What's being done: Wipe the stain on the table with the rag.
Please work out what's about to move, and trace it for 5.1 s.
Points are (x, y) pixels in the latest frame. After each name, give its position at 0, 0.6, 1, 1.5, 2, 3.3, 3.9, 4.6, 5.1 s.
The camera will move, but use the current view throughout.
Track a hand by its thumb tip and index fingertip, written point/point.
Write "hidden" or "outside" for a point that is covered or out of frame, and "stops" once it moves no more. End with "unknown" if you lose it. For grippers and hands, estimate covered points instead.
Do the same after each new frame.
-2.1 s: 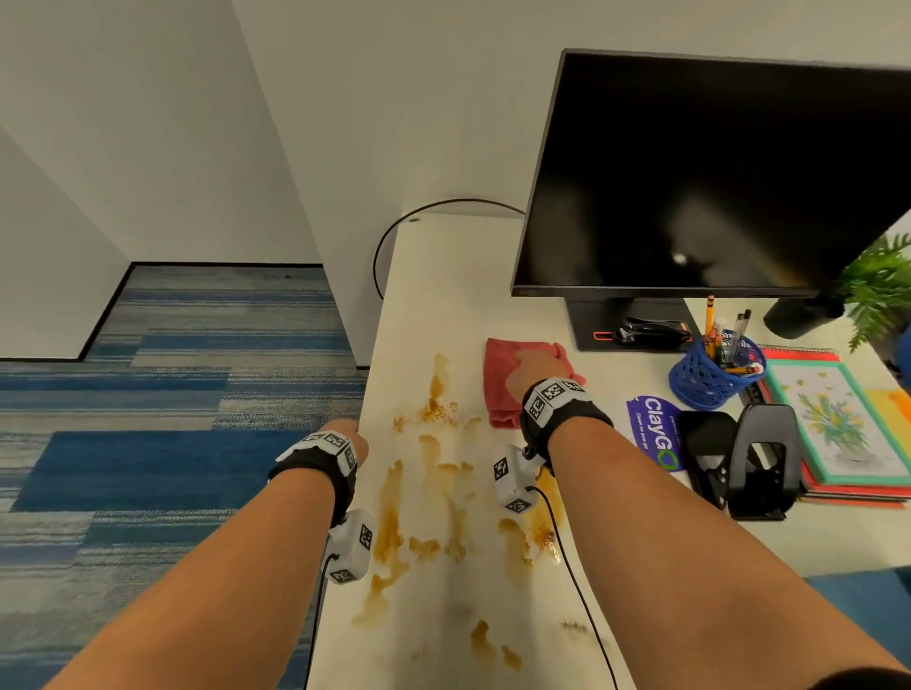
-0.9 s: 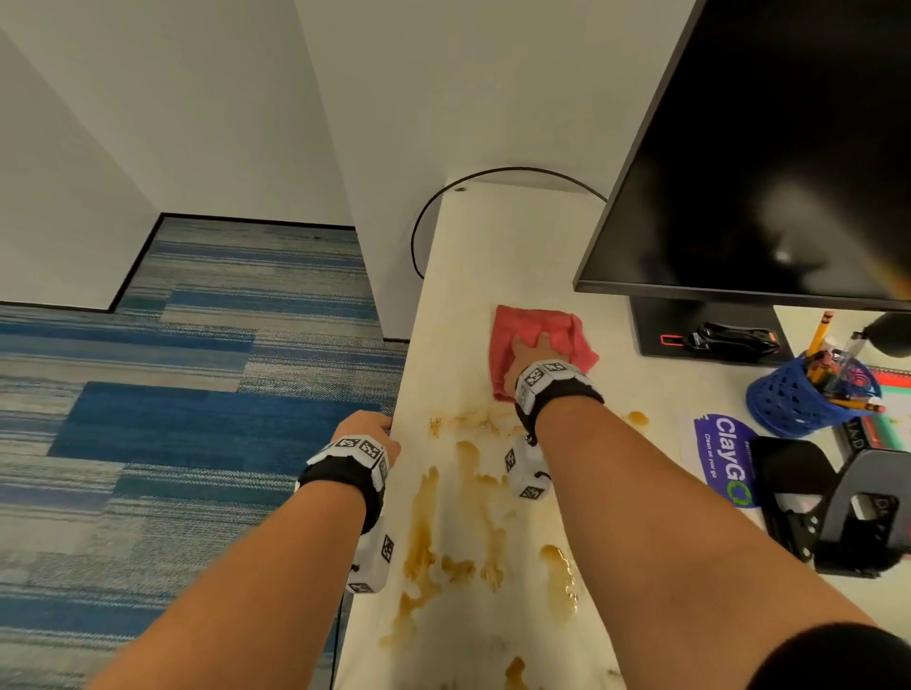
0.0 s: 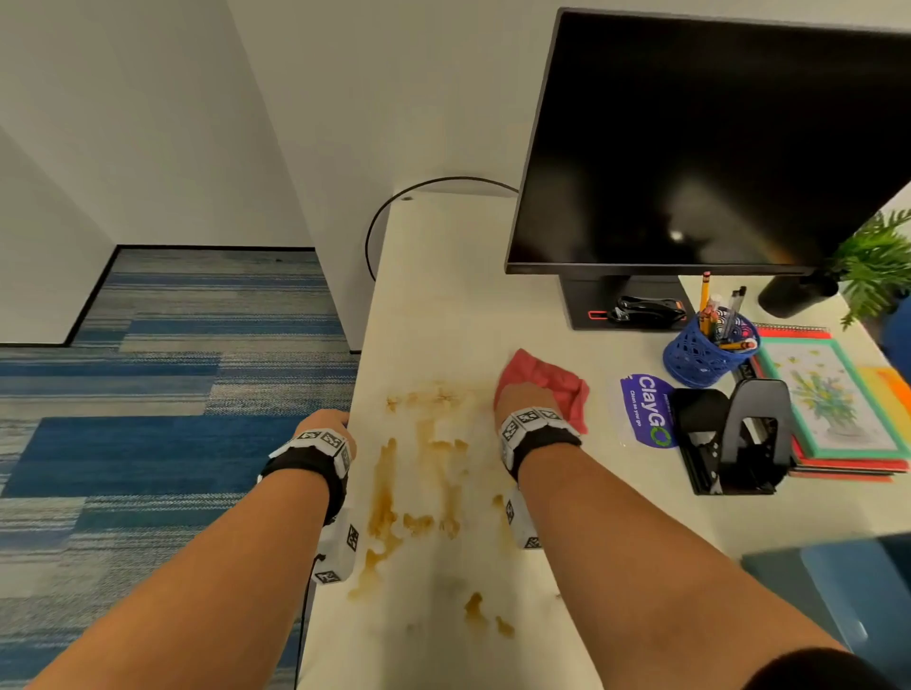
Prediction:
red rag: (544, 388) (443, 389) (451, 391) (398, 393) (454, 385) (417, 399) (543, 400) (557, 447) (565, 410)
left hand: (345, 440)/(359, 433) (344, 456)/(345, 451) (341, 459)/(346, 449) (343, 457)/(352, 446) (341, 456)/(350, 442) (341, 457)/(349, 446) (344, 456)/(345, 447) (335, 479)/(342, 476) (336, 486)/(345, 474)
right hand: (511, 413)/(515, 399) (491, 382)/(492, 381) (452, 443)/(434, 383) (410, 443)/(376, 401) (428, 412)/(415, 375) (403, 441)/(380, 398) (502, 428)/(526, 377) (509, 476)/(546, 415) (528, 446)/(553, 381)

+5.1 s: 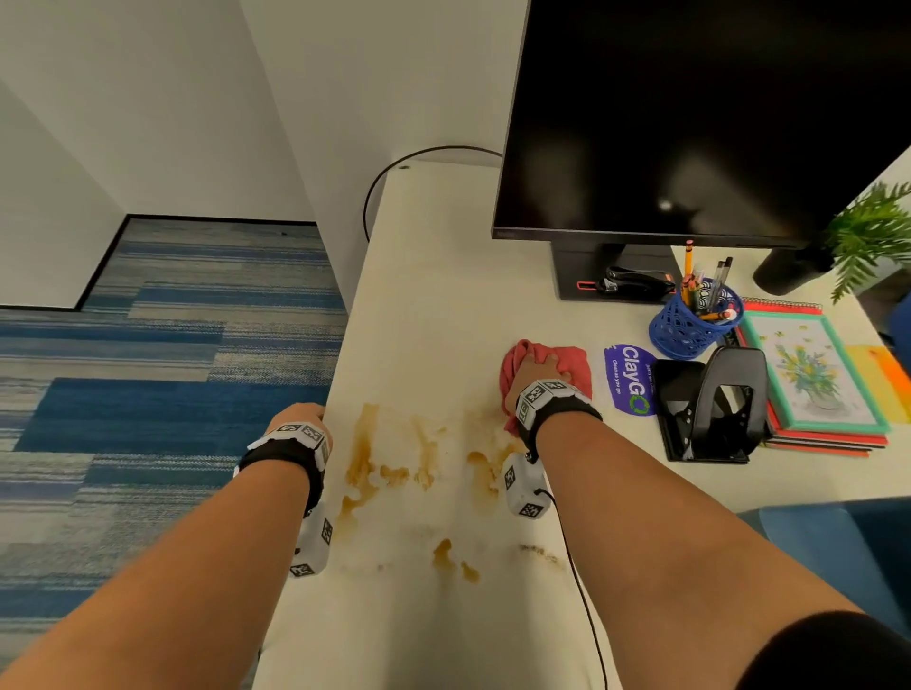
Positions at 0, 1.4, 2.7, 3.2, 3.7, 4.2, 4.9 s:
red rag: (545, 376) (478, 426) (405, 434) (372, 417) (374, 398) (438, 389) (378, 453)
left hand: (317, 437)/(327, 428) (312, 478)/(306, 488) (314, 476)/(308, 486) (313, 479)/(311, 490) (313, 476)/(310, 483) (314, 475)/(308, 483) (306, 530)/(307, 514)
right hand: (507, 408)/(536, 347) (456, 462)/(453, 408) (399, 473)/(386, 423) (372, 460)/(351, 413) (371, 445)/(351, 393) (422, 428)/(417, 378) (377, 500)/(356, 456)

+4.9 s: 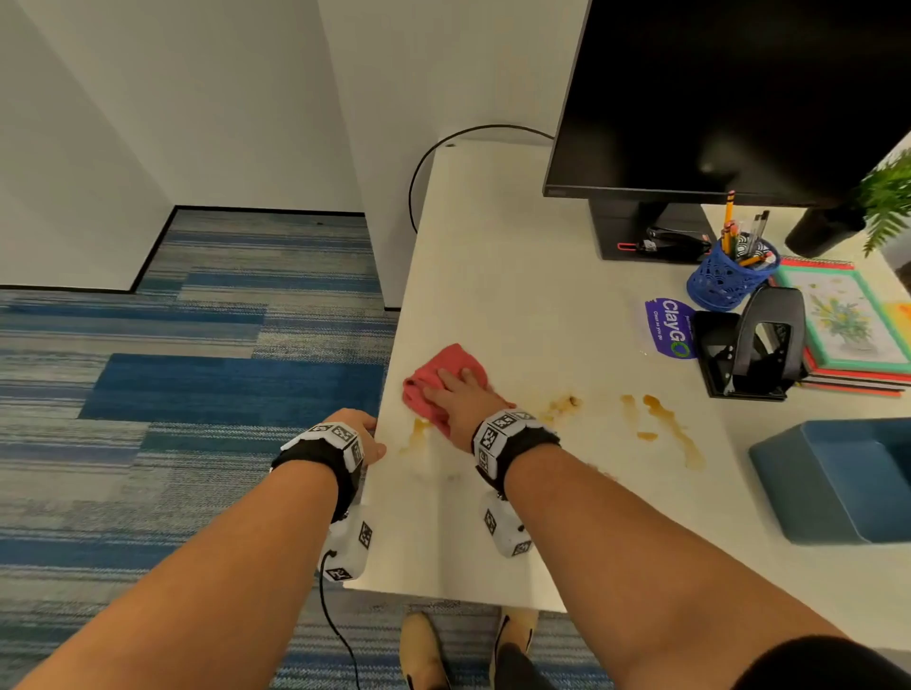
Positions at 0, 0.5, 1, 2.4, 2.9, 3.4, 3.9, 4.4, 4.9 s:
red rag: (446, 383) (427, 398) (421, 403) (552, 394) (551, 390) (542, 394) (537, 398) (484, 372) (494, 380)
left hand: (384, 446)/(381, 436) (376, 452)/(366, 455) (374, 453)/(368, 460) (384, 423)/(375, 431) (382, 426)/(375, 432) (382, 425)/(376, 432) (385, 423)/(375, 432) (382, 442)/(373, 436) (378, 445)/(374, 441)
right hand: (445, 422)/(424, 386) (436, 436)/(406, 407) (428, 444)/(403, 412) (537, 431)/(540, 380) (546, 429)/(540, 378) (544, 440)/(532, 381) (542, 438)/(523, 386) (511, 365)/(503, 343) (487, 410)/(478, 369)

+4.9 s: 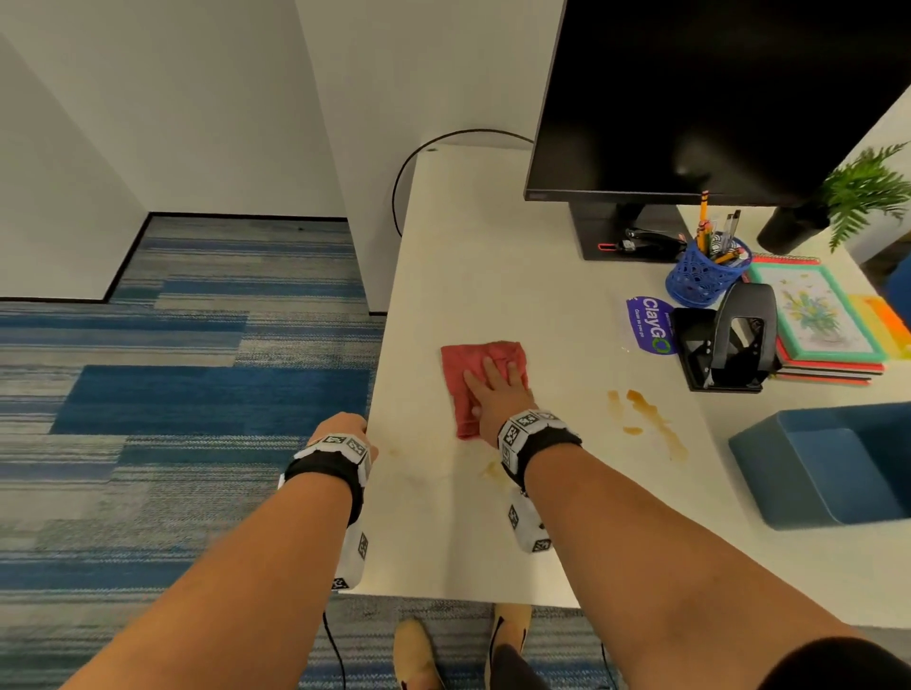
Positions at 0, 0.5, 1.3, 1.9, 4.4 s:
red rag: (483, 380) (489, 389) (596, 418) (634, 393) (651, 439)
left hand: (368, 448)/(364, 444) (372, 445)/(368, 439) (375, 454)/(375, 464) (376, 460)/(372, 458) (365, 486)/(354, 489)
right hand: (476, 409)/(466, 370) (486, 441)/(471, 383) (562, 431)/(571, 392) (610, 419)/(613, 375) (616, 462)/(635, 420)

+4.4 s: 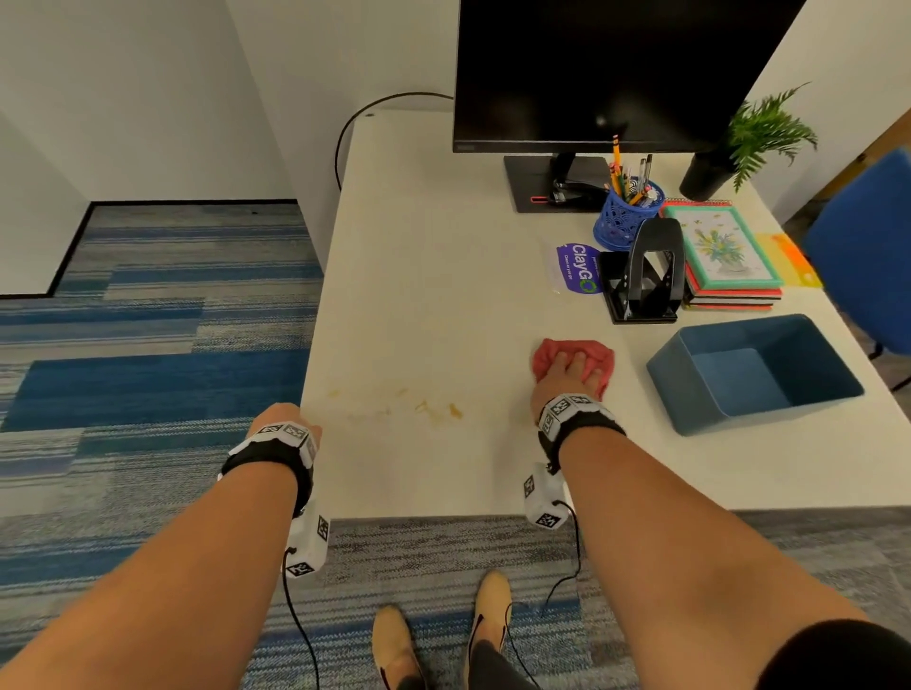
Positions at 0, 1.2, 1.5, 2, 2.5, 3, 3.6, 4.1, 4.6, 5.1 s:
red rag: (574, 367) (438, 399) (441, 390) (412, 357) (399, 364) (391, 360) (429, 381) (542, 397) (555, 400) (477, 376)
left hand: (305, 427)/(296, 432) (316, 422)/(298, 423) (311, 435)/(296, 416) (312, 435)/(306, 420) (312, 435)/(308, 418) (311, 434)/(305, 415) (311, 434)/(306, 424) (310, 434)/(307, 427) (310, 435)/(306, 426) (306, 447)/(301, 418)
right hand: (543, 391)/(560, 353) (433, 424)/(428, 396) (421, 426)/(416, 379) (399, 396)/(384, 349) (393, 403)/(369, 359) (384, 399)/(364, 355) (421, 421)/(404, 371) (512, 416)/(528, 371) (519, 416)/(541, 376) (462, 399)/(463, 365)

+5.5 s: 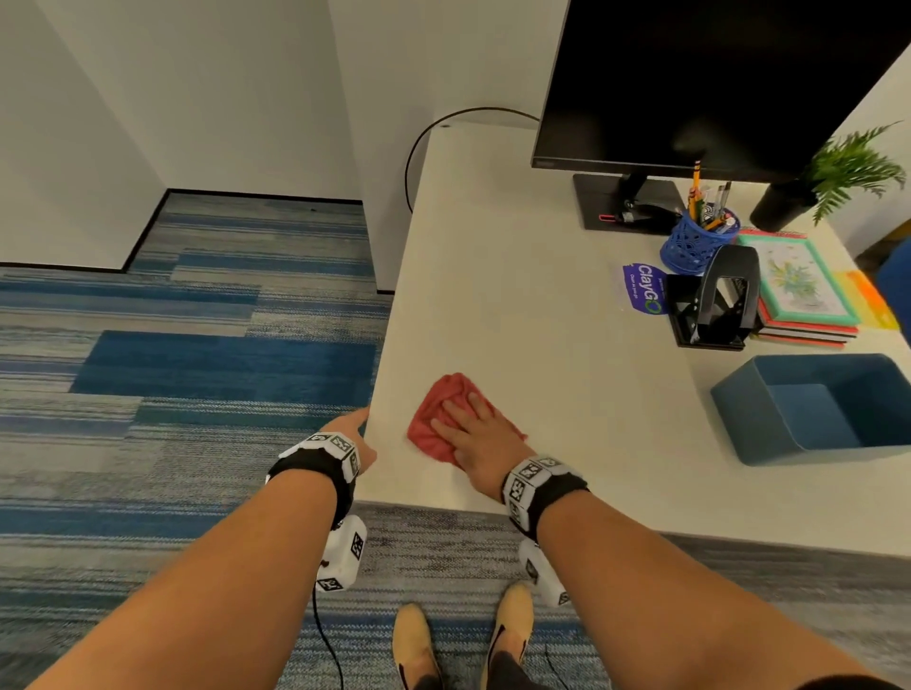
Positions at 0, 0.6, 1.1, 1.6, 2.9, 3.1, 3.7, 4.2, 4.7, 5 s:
red rag: (453, 417) (455, 404) (453, 409) (513, 402) (657, 415) (648, 382) (488, 381) (604, 410) (483, 384) (490, 397)
left hand: (367, 450)/(369, 405) (364, 447)/(375, 405) (367, 448)/(375, 410) (373, 420)/(375, 424) (401, 409)/(382, 410) (399, 409)/(384, 410) (399, 407)/(381, 402) (395, 409)/(376, 404) stops
right hand: (455, 447)/(436, 416) (455, 437)/(435, 401) (455, 445)/(434, 404) (501, 431)/(499, 391) (619, 414)/(645, 392) (615, 385)/(635, 361) (478, 414)/(469, 377) (581, 436)/(590, 389) (501, 372)/(482, 358) (517, 392)/(512, 354)

